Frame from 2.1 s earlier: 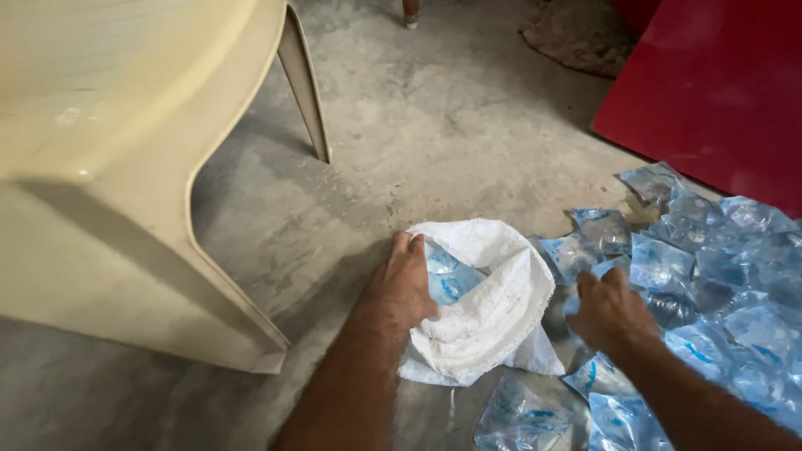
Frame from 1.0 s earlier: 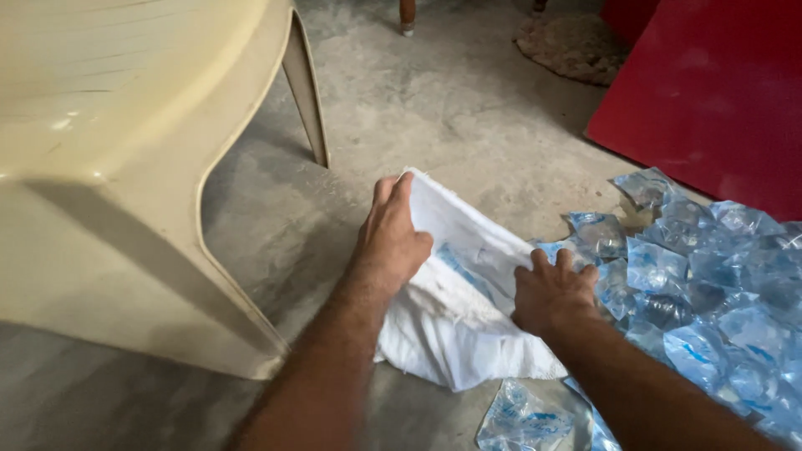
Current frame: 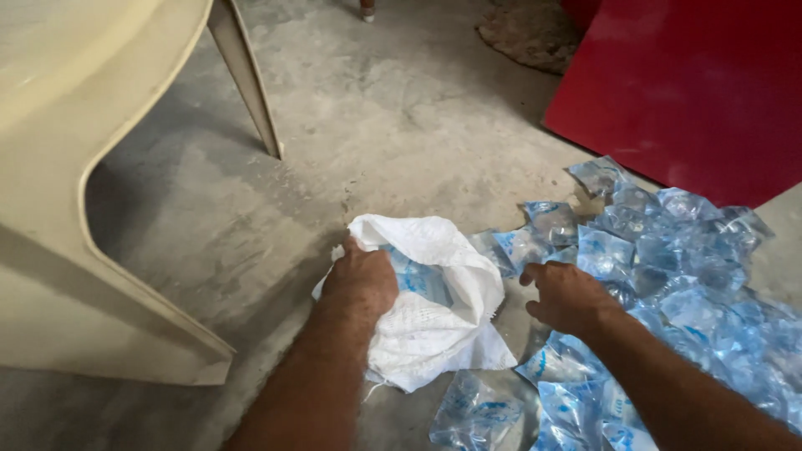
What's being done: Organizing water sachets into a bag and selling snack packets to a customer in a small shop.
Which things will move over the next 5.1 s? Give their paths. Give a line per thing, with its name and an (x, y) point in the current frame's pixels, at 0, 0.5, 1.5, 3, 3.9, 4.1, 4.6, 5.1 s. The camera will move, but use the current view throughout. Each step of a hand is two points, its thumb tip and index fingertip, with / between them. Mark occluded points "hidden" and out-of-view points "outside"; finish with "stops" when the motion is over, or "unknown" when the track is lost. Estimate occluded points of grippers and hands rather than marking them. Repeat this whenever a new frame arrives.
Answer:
white woven sack: (426, 304) (431, 299) (398, 276) (391, 299) (421, 296) (422, 293) (420, 293) (425, 300)
blue water sachet: (523, 248) (523, 248) (522, 237) (434, 275) (427, 281) (427, 281) (427, 281) hidden
blue water sachet: (489, 249) (489, 249) (489, 249) (489, 249) (487, 248) (481, 242) (521, 222) (420, 276)
left hand: (382, 271)/(382, 265) (391, 271)/(386, 255) (481, 301)/(466, 275) (423, 311)/(397, 281) (398, 334)/(386, 229) (402, 330)/(394, 224) (404, 324)/(395, 221) (373, 269)/(366, 222)
right hand: (532, 307)/(528, 281) (537, 300)/(531, 269) (507, 276)/(505, 230) (439, 242)/(422, 262) (499, 261)/(491, 249) (485, 254)/(485, 238) (505, 227)/(534, 214) (452, 247)/(452, 233)

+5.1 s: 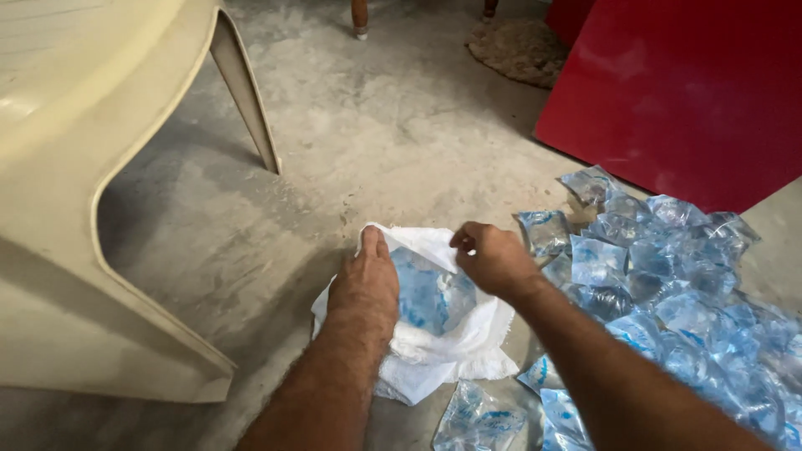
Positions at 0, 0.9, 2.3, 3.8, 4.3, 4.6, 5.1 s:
white woven sack: (432, 316) (407, 301) (413, 324) (507, 312) (506, 299) (510, 300) (513, 298)
left hand: (379, 286)/(370, 239) (449, 293)/(443, 244) (386, 306)/(333, 274) (463, 302)/(461, 298) (509, 319)/(469, 294) (490, 308)/(470, 287) (509, 339)/(472, 288)
right hand: (457, 260)/(456, 246) (533, 316)/(527, 300) (491, 318)/(490, 294) (581, 349)/(583, 331) (555, 339)/(567, 330) (543, 393)/(555, 330) (547, 407)/(552, 322)

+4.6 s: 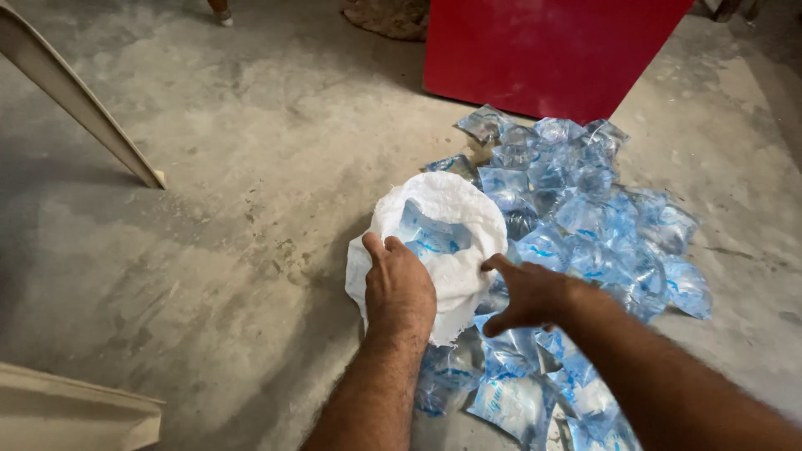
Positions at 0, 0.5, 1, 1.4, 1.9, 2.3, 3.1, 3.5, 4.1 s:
white woven sack: (436, 254) (437, 251) (440, 254) (433, 252) (431, 267) (432, 272) (443, 255) (440, 259) (443, 268)
blue water sachet: hidden (508, 266) (508, 268) (521, 229) (430, 225) (421, 235) (436, 231) (436, 231) hidden
blue water sachet: hidden hidden hidden hidden hidden (545, 254) (531, 247) (514, 185) (446, 235)
left hand: (419, 268)/(395, 253) (443, 291)/(397, 254) (429, 278)/(386, 250) (392, 265)/(387, 240) (410, 272)/(387, 216) (407, 250)/(384, 198) (426, 237)/(404, 199) (418, 249)/(405, 215) (424, 240)/(408, 194)
right hand: (487, 330)/(486, 269) (496, 341)/(482, 262) (490, 304)/(491, 253) (529, 203)/(552, 182) (446, 196)/(453, 212) (439, 250)/(449, 239) (520, 273)/(535, 230) (512, 202)/(543, 176) (513, 216)/(510, 205)

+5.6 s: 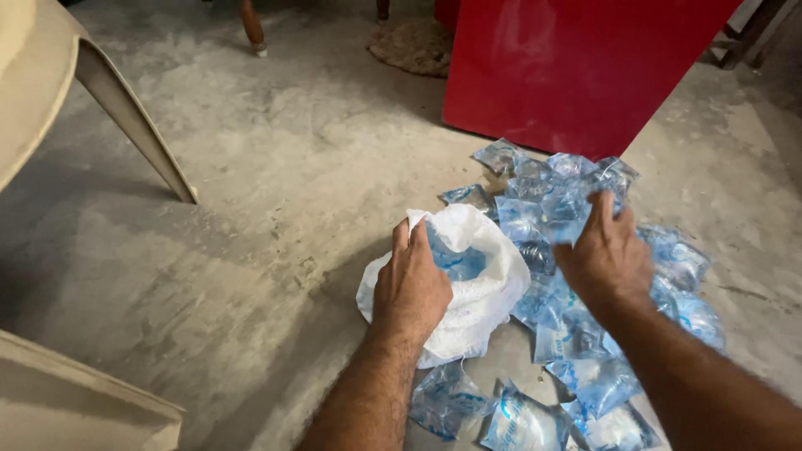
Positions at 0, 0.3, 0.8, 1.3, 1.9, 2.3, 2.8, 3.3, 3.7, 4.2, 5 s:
white woven sack: (457, 286) (459, 299) (460, 287) (454, 286) (454, 286) (451, 291) (450, 301) (454, 296) (448, 295) (449, 284) (434, 259)
blue water sachet: (570, 225) (459, 236) (452, 272) (452, 272) (452, 272) (452, 272) hidden hidden hidden hidden hidden
blue water sachet: (536, 302) (536, 302) (536, 302) (521, 305) (533, 302) (485, 226) (431, 251) (431, 251) (431, 251) hidden hidden
left hand: (436, 269)/(419, 218) (430, 270)/(420, 221) (436, 268)/(420, 208) (440, 269)/(421, 212) (433, 267)/(414, 210) (426, 267)/(408, 209) (424, 267)/(402, 208) (414, 260)/(393, 204) (411, 271)/(390, 212) (411, 248)/(374, 193) (370, 214)/(318, 158)
right hand: (554, 260)/(589, 207) (467, 222)/(474, 193) (551, 257)/(540, 248) (518, 323)/(527, 272) (522, 310)/(552, 273) (485, 225)/(497, 204) (458, 260)/(455, 244) (487, 280)/(509, 267) (480, 260)/(485, 259) (477, 235)/(478, 248) (513, 193)/(481, 200)

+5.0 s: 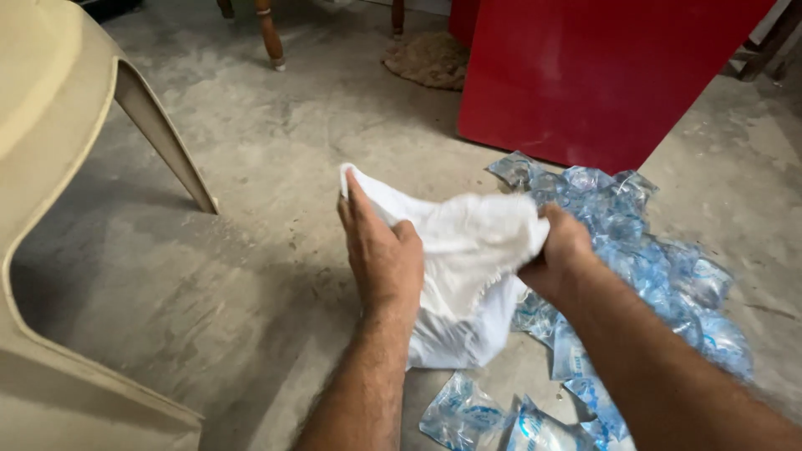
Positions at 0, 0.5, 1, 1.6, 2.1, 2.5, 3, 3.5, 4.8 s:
white woven sack: (457, 269) (461, 299) (462, 296) (465, 301) (464, 299) (461, 301) (463, 304) (456, 304) (457, 297)
blue water sachet: (569, 352) (569, 352) (569, 352) (569, 352) (569, 352) (569, 349) (526, 228) (437, 273) hidden
blue water sachet: hidden hidden hidden hidden hidden hidden (587, 329) hidden (585, 309)
left hand: (396, 225)/(348, 171) (408, 269)/(378, 214) (415, 292)/(408, 227) (428, 278)/(410, 219) (434, 277)/(408, 218) (437, 279)/(413, 218) (429, 282)/(409, 218) (428, 286)/(408, 216) (440, 279)/(424, 227)
right hand: (537, 205)/(504, 211) (515, 256)/(512, 235) (499, 273)/(525, 227) (575, 251)/(569, 245) (572, 356)/(562, 311) (579, 370)/(573, 331) (536, 205)/(554, 212) (470, 261)/(467, 252) (588, 339)/(597, 317)

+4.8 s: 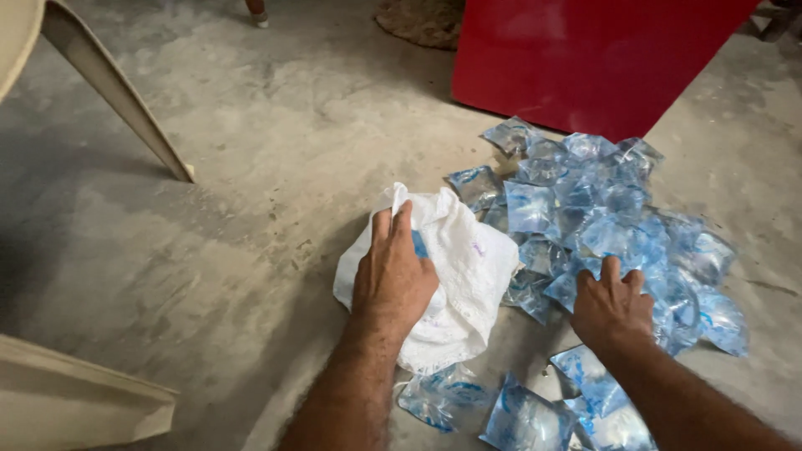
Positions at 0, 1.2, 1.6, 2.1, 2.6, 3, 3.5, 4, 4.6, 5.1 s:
blue water sachet: (571, 288) (464, 244) (450, 253) (451, 235) (420, 251) hidden hidden hidden hidden hidden
blue water sachet: hidden (584, 308) (584, 308) (584, 308) (584, 308) (584, 308) (584, 308) (571, 316) (457, 247) (422, 249)
left hand: (421, 259)/(404, 204) (412, 257)/(402, 214) (408, 268)/(398, 214) (409, 272)/(401, 214) (396, 256)/(377, 202) (401, 265)/(394, 211) (416, 252)/(404, 200) (409, 251)/(395, 201) (412, 259)/(404, 203) (392, 251)/(381, 190)
right hand: (574, 318)/(583, 295) (543, 177)/(537, 187) (453, 260)/(474, 221) (449, 236)/(474, 212) (441, 263)/(429, 253) (546, 269)/(551, 259) (583, 316)/(587, 287) (581, 310)/(589, 294) (486, 203)/(483, 219) (443, 280)/(448, 262)

